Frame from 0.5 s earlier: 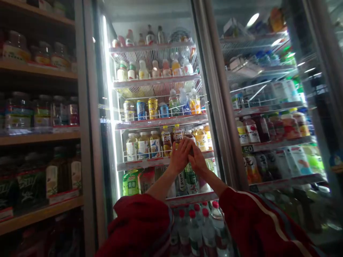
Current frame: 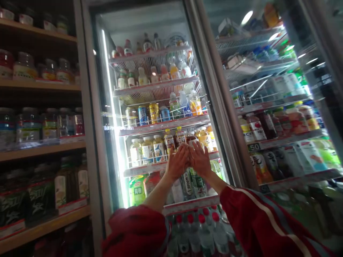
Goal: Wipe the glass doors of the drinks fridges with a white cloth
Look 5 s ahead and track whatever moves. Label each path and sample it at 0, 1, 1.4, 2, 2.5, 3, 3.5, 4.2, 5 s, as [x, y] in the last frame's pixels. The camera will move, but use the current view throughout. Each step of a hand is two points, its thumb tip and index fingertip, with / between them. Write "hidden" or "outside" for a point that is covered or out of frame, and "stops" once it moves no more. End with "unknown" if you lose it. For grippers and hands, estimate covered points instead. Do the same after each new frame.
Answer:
white cloth: [184, 151] [141, 155] [131, 156] [149, 151] [163, 150] [165, 147] [183, 144] [212, 140] [196, 137]
left hand: [188, 160]/[188, 149] [146, 161]/[142, 149] [139, 160]/[133, 149] [155, 158]/[151, 147] [166, 156]/[163, 143] [162, 164]/[151, 147] [162, 163]/[155, 148] [173, 161]/[168, 147] [168, 159]/[163, 145]
right hand: [191, 155]/[188, 145] [172, 157]/[168, 148] [173, 158]/[169, 148] [173, 158]/[169, 148] [170, 157]/[167, 145] [163, 158]/[160, 150] [181, 152]/[177, 144] [207, 148]/[207, 138] [193, 144]/[191, 135]

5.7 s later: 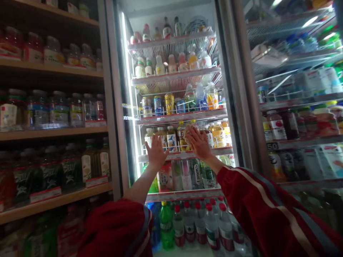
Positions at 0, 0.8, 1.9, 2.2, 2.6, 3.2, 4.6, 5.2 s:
white cloth: [191, 135] [182, 132] [158, 137] [168, 138] [179, 140] [206, 136] [211, 139] [196, 137]
left hand: [170, 147]/[162, 135] [150, 153]/[143, 144] [146, 159]/[141, 148] [153, 158]/[148, 147] [162, 154]/[160, 144] [177, 155]/[175, 144] [196, 157]/[194, 145] [193, 154]/[196, 142]
right hand: [190, 142]/[186, 134] [178, 137]/[177, 127] [158, 147]/[153, 140] [167, 148]/[163, 141] [178, 148]/[174, 141] [203, 144]/[200, 135] [210, 147]/[206, 138] [195, 148]/[193, 136]

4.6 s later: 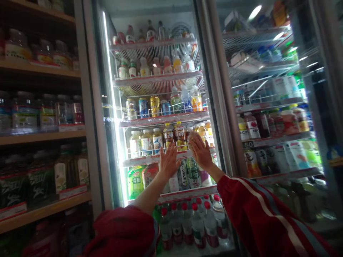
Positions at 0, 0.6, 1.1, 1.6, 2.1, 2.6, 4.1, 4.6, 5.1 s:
white cloth: [194, 141] [180, 139] [182, 141] [165, 138] [144, 143] [126, 148] [149, 148] [163, 145] [188, 139]
left hand: [180, 158]/[178, 147] [177, 155]/[179, 144] [187, 153]/[186, 142] [169, 148]/[170, 138] [148, 148]/[149, 140] [131, 151]/[128, 143] [153, 156]/[155, 146] [166, 155]/[163, 142] [166, 159]/[158, 145]
right hand: [193, 148]/[189, 140] [180, 150]/[177, 138] [192, 150]/[189, 137] [185, 148]/[181, 138] [177, 152]/[174, 141] [177, 152]/[174, 141] [180, 153]/[176, 143] [164, 156]/[160, 146] [182, 146]/[181, 138]

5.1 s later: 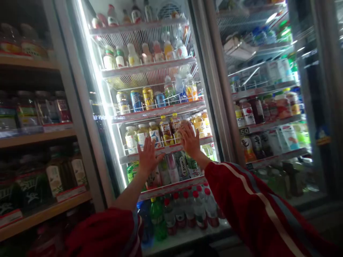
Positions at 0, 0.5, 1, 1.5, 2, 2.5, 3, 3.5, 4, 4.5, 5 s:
white cloth: [185, 131] [198, 128] [212, 128] [203, 129] [184, 133] [169, 136] [144, 143] [120, 152] [121, 152] [123, 155] [148, 147]
left hand: [164, 153]/[155, 139] [164, 151]/[156, 139] [168, 151]/[164, 138] [172, 152]/[170, 140] [165, 152]/[162, 140] [175, 148]/[173, 136] [149, 149]/[148, 140] [125, 154]/[119, 146] [126, 156]/[120, 147] [129, 160]/[124, 150] [151, 155]/[149, 144]
right hand: [180, 138]/[178, 131] [193, 136]/[192, 126] [208, 135]/[209, 125] [198, 138]/[198, 127] [182, 142]/[179, 133] [171, 145]/[172, 129] [169, 149]/[166, 137] [167, 153]/[164, 142] [167, 153]/[164, 142] [168, 153]/[164, 142] [156, 156]/[148, 145]

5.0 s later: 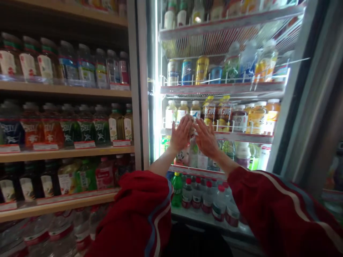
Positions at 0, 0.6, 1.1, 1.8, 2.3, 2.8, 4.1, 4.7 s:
white cloth: [189, 124] [198, 121] [222, 121] [268, 142] [261, 141] [253, 126] [176, 141] [158, 145]
left hand: [191, 133]/[191, 121] [185, 146]/[177, 134] [195, 147]/[189, 134] [199, 150]/[196, 137] [196, 154]/[194, 142] [201, 151]/[198, 136] [169, 159]/[164, 147] [159, 161]/[153, 150]
right hand: [197, 135]/[192, 121] [192, 130]/[191, 120] [215, 132]/[215, 119] [254, 147]/[265, 134] [247, 146]/[252, 135] [240, 135]/[245, 122] [176, 150]/[170, 143] [159, 153]/[152, 148]

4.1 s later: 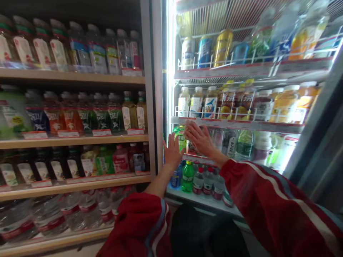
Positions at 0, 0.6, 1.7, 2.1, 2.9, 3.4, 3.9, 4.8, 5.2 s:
white cloth: [191, 129] [172, 133] [202, 125] [211, 129] [246, 127] [263, 131] [293, 136] [299, 163] [248, 149]
left hand: [183, 147]/[178, 136] [172, 149]/[166, 139] [189, 142]/[185, 129] [201, 142]/[198, 127] [220, 148]/[221, 133] [235, 154]/[236, 139] [251, 161]/[255, 145] [248, 164]/[252, 149] [231, 159]/[234, 144]
right hand: [191, 138]/[184, 131] [173, 141]/[166, 137] [203, 134]/[197, 126] [213, 139]/[206, 132] [241, 136]/[239, 126] [256, 141]/[254, 131] [279, 144]/[282, 132] [288, 168]/[296, 156] [245, 159]/[241, 148]

